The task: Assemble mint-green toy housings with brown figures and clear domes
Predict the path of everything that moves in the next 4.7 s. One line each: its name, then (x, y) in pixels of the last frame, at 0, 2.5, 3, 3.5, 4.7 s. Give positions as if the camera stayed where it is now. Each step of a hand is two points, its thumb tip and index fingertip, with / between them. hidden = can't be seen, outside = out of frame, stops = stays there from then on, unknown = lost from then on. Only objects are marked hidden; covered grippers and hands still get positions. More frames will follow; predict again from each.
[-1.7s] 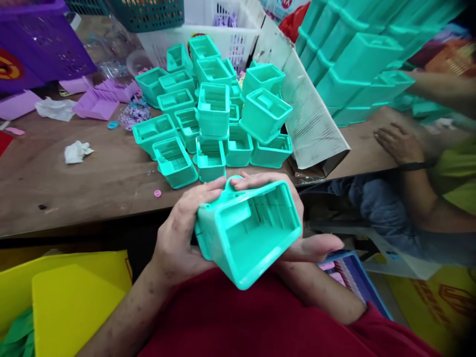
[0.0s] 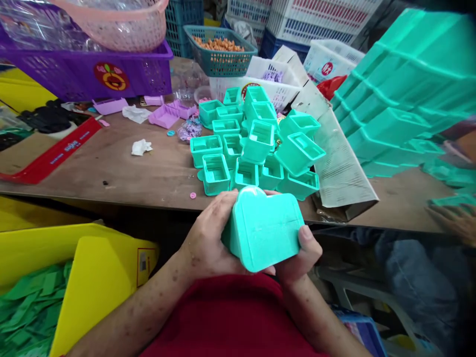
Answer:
mint-green toy housing: (264, 228) (223, 148) stops

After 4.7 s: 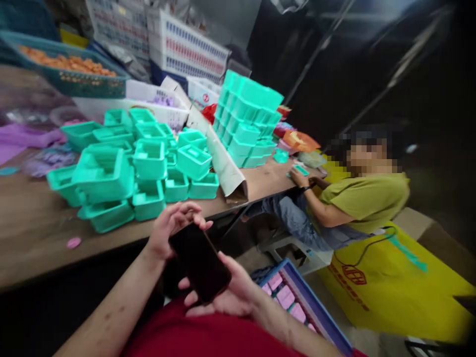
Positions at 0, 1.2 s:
black smartphone: (199, 262) (209, 243)
right hand: (220, 251)/(184, 277) (220, 230)/(190, 241)

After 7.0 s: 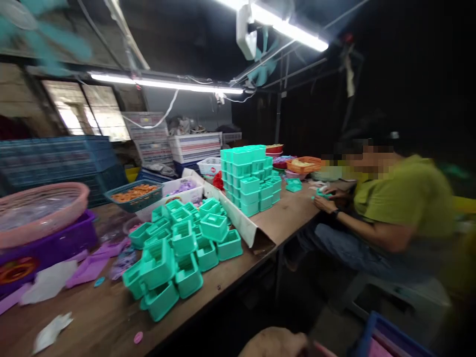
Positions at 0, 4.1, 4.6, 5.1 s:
right hand: (299, 332)/(297, 319) (203, 275)/(195, 272) unknown

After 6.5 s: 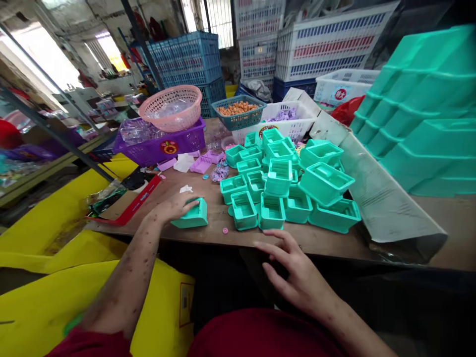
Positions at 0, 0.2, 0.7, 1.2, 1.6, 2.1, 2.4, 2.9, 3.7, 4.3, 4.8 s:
mint-green toy housing: (191, 214) (191, 214) (195, 217) (195, 217) (195, 217) (182, 225) (181, 223) (178, 212) stops
mint-green toy housing: (244, 210) (244, 210) (237, 214) (241, 224) (241, 213) (239, 210) (233, 216) (237, 218) (237, 218) (237, 218) (226, 211)
mint-green toy housing: (233, 188) (233, 188) (233, 188) (218, 194) (214, 188) (218, 197) (218, 197) (212, 197) (202, 212) (199, 208) (199, 208)
left hand: (199, 201)/(201, 197) (198, 198)/(200, 191) (218, 197)/(223, 187) (223, 194)/(217, 191) (234, 186)/(226, 181) (201, 220)/(196, 195) (198, 218)/(197, 193) (207, 194)/(209, 192) (199, 202)/(202, 200) (214, 203)/(216, 194) (223, 216)/(225, 212)
right hand: (269, 261)/(255, 244) (241, 243)/(228, 225) (246, 222)/(241, 217) (258, 223)/(250, 222) (249, 219)/(245, 208) (249, 221)/(240, 214) (253, 226)/(239, 216) (265, 242)/(255, 230) (253, 269)/(243, 240) (275, 248)/(267, 231) (267, 229)/(267, 218)

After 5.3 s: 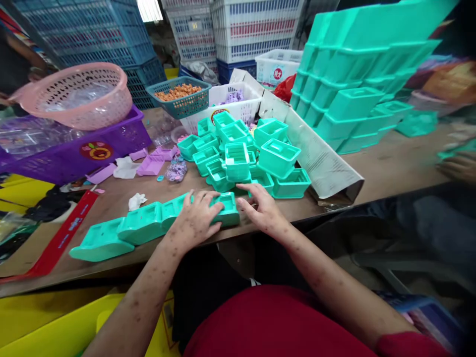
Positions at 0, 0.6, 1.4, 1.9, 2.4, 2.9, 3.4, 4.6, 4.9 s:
mint-green toy housing: (223, 209) (214, 204) (214, 204) (204, 207) (183, 211) stops
mint-green toy housing: (237, 162) (237, 162) (259, 198) (246, 214) (229, 207) (217, 203) (217, 205) (211, 203) (211, 203)
mint-green toy housing: (261, 180) (261, 180) (261, 180) (261, 180) (261, 180) (256, 184) (258, 200) stops
left hand: (218, 222)/(225, 209) (228, 194)/(221, 173) (266, 208)/(260, 178) (202, 216)/(201, 193) (220, 224)/(223, 204) (206, 213)/(209, 202) (200, 216)/(208, 204) (277, 170)/(292, 150) (272, 160)/(274, 159)
right hand: (240, 199)/(236, 188) (271, 197)/(265, 185) (256, 221)/(275, 179) (255, 225)/(259, 201) (250, 214)/(248, 209) (254, 197)/(253, 188) (261, 185)/(254, 185) (289, 191)/(290, 180) (292, 193)/(287, 187)

